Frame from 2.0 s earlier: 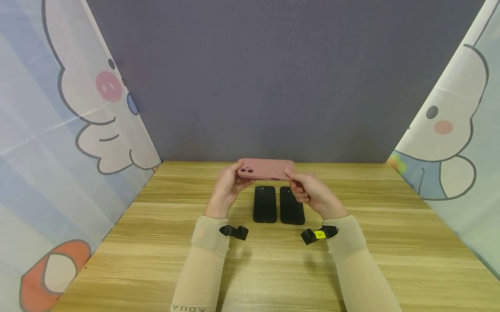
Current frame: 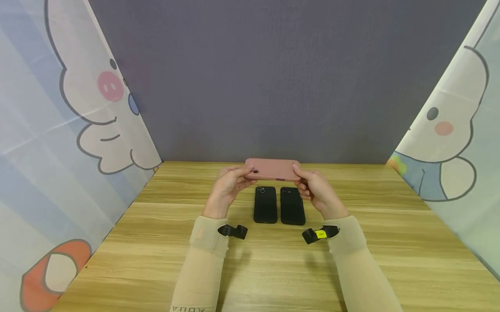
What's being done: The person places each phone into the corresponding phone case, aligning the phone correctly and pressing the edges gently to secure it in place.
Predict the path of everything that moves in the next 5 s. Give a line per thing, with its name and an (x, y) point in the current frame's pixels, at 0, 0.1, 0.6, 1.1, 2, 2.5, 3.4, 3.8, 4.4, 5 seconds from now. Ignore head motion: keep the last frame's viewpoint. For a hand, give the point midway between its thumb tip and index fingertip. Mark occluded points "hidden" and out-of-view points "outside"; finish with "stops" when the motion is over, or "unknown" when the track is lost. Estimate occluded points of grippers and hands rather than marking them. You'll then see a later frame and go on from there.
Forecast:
phone in a pink case: (273, 170) (273, 170) (272, 169) (274, 173) (276, 180) (276, 172) (270, 176) (269, 180) (257, 186) (248, 193)
left hand: (252, 168) (252, 168) (250, 166) (250, 167) (253, 165) (268, 172) (261, 171) (259, 180) (248, 185) (237, 194)
right hand: (296, 175) (297, 175) (295, 176) (297, 170) (285, 176) (289, 174) (282, 181) (279, 185) (268, 194) (258, 203)

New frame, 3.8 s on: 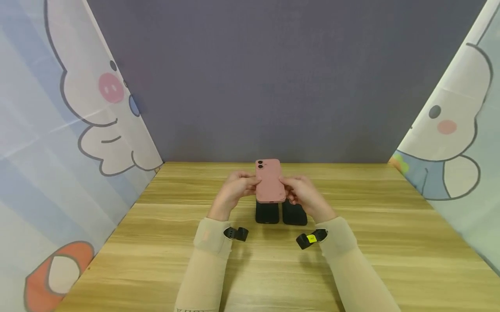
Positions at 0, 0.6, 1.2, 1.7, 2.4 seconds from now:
phone in a pink case: (270, 180) (258, 186) (249, 193) (242, 198) (238, 203)
left hand: (260, 180) (249, 185) (238, 195) (228, 201) (222, 205)
right hand: (280, 185) (269, 194) (259, 203) (251, 209) (247, 215)

